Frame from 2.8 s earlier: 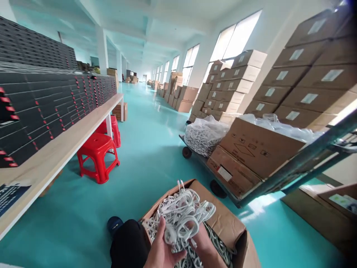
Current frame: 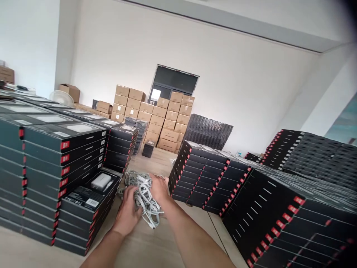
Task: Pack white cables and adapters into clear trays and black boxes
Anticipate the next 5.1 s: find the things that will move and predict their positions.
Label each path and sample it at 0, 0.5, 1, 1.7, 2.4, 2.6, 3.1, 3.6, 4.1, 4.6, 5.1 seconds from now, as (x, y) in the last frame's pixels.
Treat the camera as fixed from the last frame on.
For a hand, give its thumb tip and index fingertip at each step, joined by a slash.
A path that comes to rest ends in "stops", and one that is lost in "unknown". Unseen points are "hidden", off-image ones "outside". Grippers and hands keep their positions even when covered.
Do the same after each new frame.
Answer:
bunch of white cables: (142, 195) (149, 197) (144, 196) stops
black retail box: outside outside outside outside (148, 235) (140, 266) outside (131, 258) (114, 262) (75, 265) (30, 267)
right hand: (155, 186)/(148, 176) (173, 197)/(169, 187) outside outside outside/(162, 238) outside/(164, 248) outside/(164, 258) (172, 262)/(165, 263) (195, 250)/(195, 250) (183, 253)/(180, 249) (172, 211)/(168, 210)

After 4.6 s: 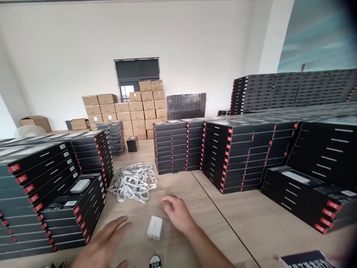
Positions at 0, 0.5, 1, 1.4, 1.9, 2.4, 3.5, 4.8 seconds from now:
black retail box: (85, 253) outside stops
clear tray with white adapter: (155, 237) (151, 230) (151, 238) stops
coiled white cable: hidden hidden (134, 183) (144, 206) (149, 201) (149, 203) (156, 205) (150, 202)
left hand: (119, 257)/(132, 226) (146, 236)/(151, 217) (117, 188)/(133, 193) (143, 200)/(147, 205) (150, 207)/(154, 204) (148, 207)/(152, 210) (150, 208)/(155, 209) (144, 204)/(144, 217)
right hand: (162, 204)/(160, 203) (150, 180)/(149, 182) (146, 179)/(142, 180) (153, 194)/(150, 192) (160, 186)/(156, 189) (161, 188)/(158, 191) (160, 191)/(163, 204) (168, 188)/(166, 179)

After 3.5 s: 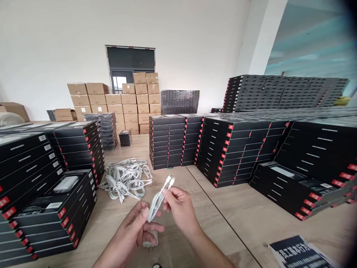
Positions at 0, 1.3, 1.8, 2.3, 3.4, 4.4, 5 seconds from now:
clear tray with white adapter: (151, 241) (151, 241) (151, 241) (151, 241) (151, 241) (155, 215) (136, 196)
coiled white cable: (157, 203) (151, 201) (150, 204) (146, 203) (147, 207) (178, 194) (146, 206)
left hand: (151, 207)/(155, 207) (144, 203)/(145, 217) (147, 209)/(147, 214) unknown
right hand: (162, 188)/(165, 202) (170, 186)/(168, 175) (162, 193)/(165, 200) (155, 193)/(155, 202) (156, 194)/(152, 194) (181, 179)/(177, 181) (150, 197)/(149, 183)

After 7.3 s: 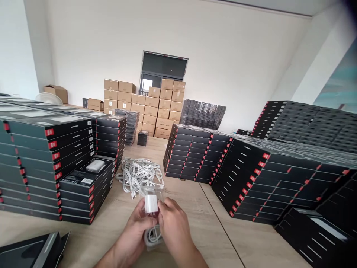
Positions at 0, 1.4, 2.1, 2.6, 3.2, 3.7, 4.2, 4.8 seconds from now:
black retail box: (32, 252) (32, 252) (32, 252) (32, 252) outside (156, 233) (144, 213) (142, 221)
clear tray with white adapter: (152, 214) (150, 213) (155, 202) (165, 215) (164, 209) (177, 192) (172, 195) (165, 200)
coiled white cable: (153, 234) (152, 227) (154, 216) (160, 228) (155, 216) (162, 193) (160, 199) (153, 207)
left hand: (158, 220)/(158, 200) (148, 216)/(148, 188) (154, 214)/(149, 195) (138, 235)/(139, 210) outside/(87, 230) (149, 234)/(153, 193) (143, 213)/(151, 182) (148, 227)/(153, 186)
right hand: (163, 210)/(156, 207) (163, 207)/(159, 192) (162, 212)/(167, 192) (172, 202)/(173, 194) (178, 202)/(178, 193) (193, 199)/(192, 188) (188, 196)/(187, 185) (194, 194)/(184, 184)

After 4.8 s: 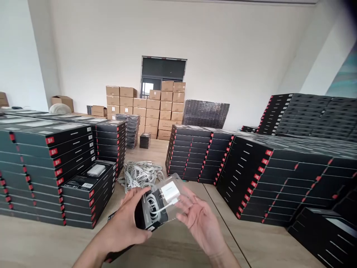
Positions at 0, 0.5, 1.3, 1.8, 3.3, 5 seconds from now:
black retail box: (134, 222) (162, 222) (154, 213) (153, 220) (152, 219) hidden
clear tray with white adapter: (163, 202) (184, 209) (153, 215) (156, 219) (156, 217) hidden
coiled white cable: (152, 209) (169, 216) hidden hidden hidden hidden
left hand: (146, 230)/(151, 188) (172, 244)/(159, 189) (164, 217)/(148, 192) (146, 206)/(149, 197) (147, 205)/(152, 200) (145, 202)/(144, 199)
right hand: (193, 195)/(182, 185) (185, 209)/(177, 197) (174, 211)/(174, 208) (175, 208)/(173, 207) (170, 211)/(166, 196) (217, 194)/(211, 180)

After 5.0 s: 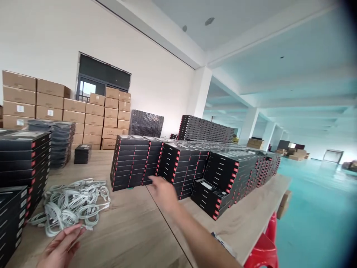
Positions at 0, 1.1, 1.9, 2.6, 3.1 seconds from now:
black retail box: (211, 188) (91, 231) (88, 243) (56, 261) outside
clear tray with white adapter: hidden hidden hidden (103, 228) (108, 251)
left hand: (82, 226)/(80, 223) (78, 221)/(72, 215) (92, 255)/(106, 219) (74, 266)/(84, 220) unknown
right hand: (152, 187)/(148, 177) (88, 248)/(85, 228) (107, 238)/(99, 229) (118, 215)/(120, 217) (122, 219)/(120, 222)

